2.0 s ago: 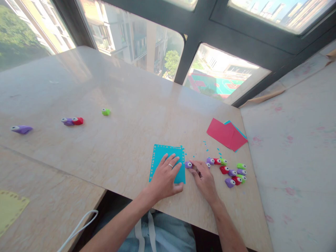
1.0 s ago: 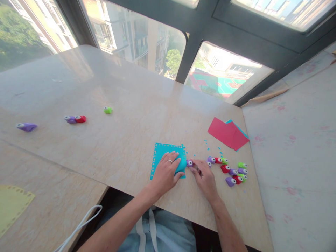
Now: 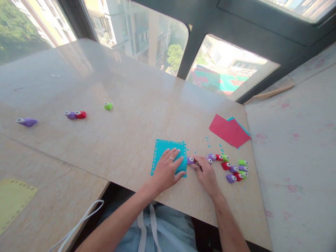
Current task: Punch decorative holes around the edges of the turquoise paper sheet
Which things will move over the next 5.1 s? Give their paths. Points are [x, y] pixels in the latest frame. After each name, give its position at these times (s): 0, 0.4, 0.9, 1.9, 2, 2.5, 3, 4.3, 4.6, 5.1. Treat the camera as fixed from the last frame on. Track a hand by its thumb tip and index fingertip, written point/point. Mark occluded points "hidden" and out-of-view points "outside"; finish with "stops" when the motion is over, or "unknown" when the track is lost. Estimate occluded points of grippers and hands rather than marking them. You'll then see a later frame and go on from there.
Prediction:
left hand: [185, 172]/[184, 158] [185, 173]/[184, 159] [185, 172]/[184, 159] [187, 181]/[185, 159] [187, 180]/[185, 158] [186, 179]/[185, 159] [187, 178]/[185, 158] [183, 173]/[185, 157] stops
right hand: [193, 163]/[190, 158] [193, 163]/[190, 158] [193, 164]/[190, 158] [191, 164]/[189, 158] [192, 164]/[189, 158] [190, 166]/[189, 158] [190, 164]/[188, 156] [188, 156]/[190, 158] [187, 163]/[186, 158] [187, 164]/[185, 159]

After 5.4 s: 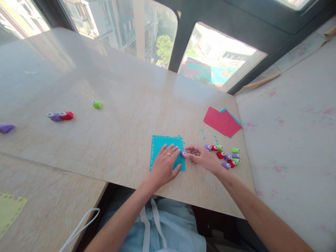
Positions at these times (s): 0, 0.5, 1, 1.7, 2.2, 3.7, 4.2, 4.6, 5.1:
purple craft punch: [184, 153] [183, 153] [183, 153] [184, 153] [185, 154] [209, 161] stops
red craft punch: [67, 116] [67, 116] [67, 116] [67, 116] [67, 116] [67, 116] [67, 116] [63, 118] [93, 120]
left hand: [180, 164]/[182, 151] [180, 164]/[182, 151] [180, 163]/[182, 151] [180, 164]/[181, 151] [179, 162]/[181, 151] [160, 156]/[164, 154] [72, 130]/[66, 120] [67, 120]/[64, 115] [99, 121]/[95, 119]
right hand: [185, 154]/[184, 151] [183, 152]/[189, 154] [184, 153]/[191, 155] [183, 153]/[190, 155] [184, 151]/[188, 152] [191, 168]/[189, 165] unknown

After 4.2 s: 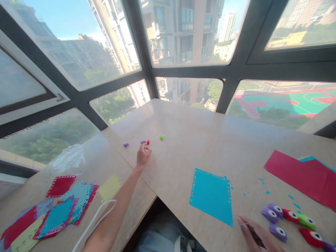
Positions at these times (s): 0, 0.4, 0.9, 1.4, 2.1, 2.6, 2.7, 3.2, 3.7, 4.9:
red craft punch: [148, 142] [147, 142] [160, 146] [215, 177] [240, 212] [246, 214] [246, 214] [241, 210] [238, 209] [234, 206]
turquoise paper sheet with punched edges: [212, 195] [212, 195] [212, 195] [212, 195] [212, 195] [211, 190] [210, 191] [209, 191] [208, 190] [207, 187]
left hand: [149, 150]/[148, 144] [148, 144]/[147, 141] [163, 147]/[161, 146] [219, 179]/[214, 177] [243, 217]/[236, 210] [230, 230]/[232, 206] [227, 223]/[231, 205] [222, 219]/[226, 205] [220, 215]/[227, 205] [220, 213]/[226, 210]

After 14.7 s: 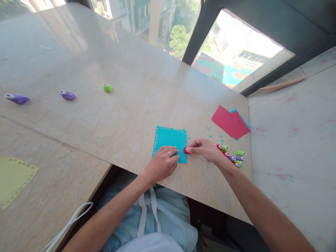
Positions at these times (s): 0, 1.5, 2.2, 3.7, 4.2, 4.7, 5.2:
red craft punch: [186, 150] [186, 151] [197, 151] [203, 151] stops
purple craft punch: [67, 95] [67, 95] [67, 95] [67, 95] [67, 95] [78, 100] [134, 113]
left hand: [177, 161]/[179, 159] [177, 161]/[180, 159] [177, 160]/[180, 158] [123, 126]/[126, 124] [74, 110]/[59, 99] [82, 103]/[75, 97] [136, 119]/[129, 109]
right hand: [186, 150]/[189, 151] [186, 154]/[183, 148] [199, 153]/[195, 150] [186, 163]/[183, 162] [185, 164]/[182, 163] [184, 164]/[181, 162] [185, 161]/[181, 161]

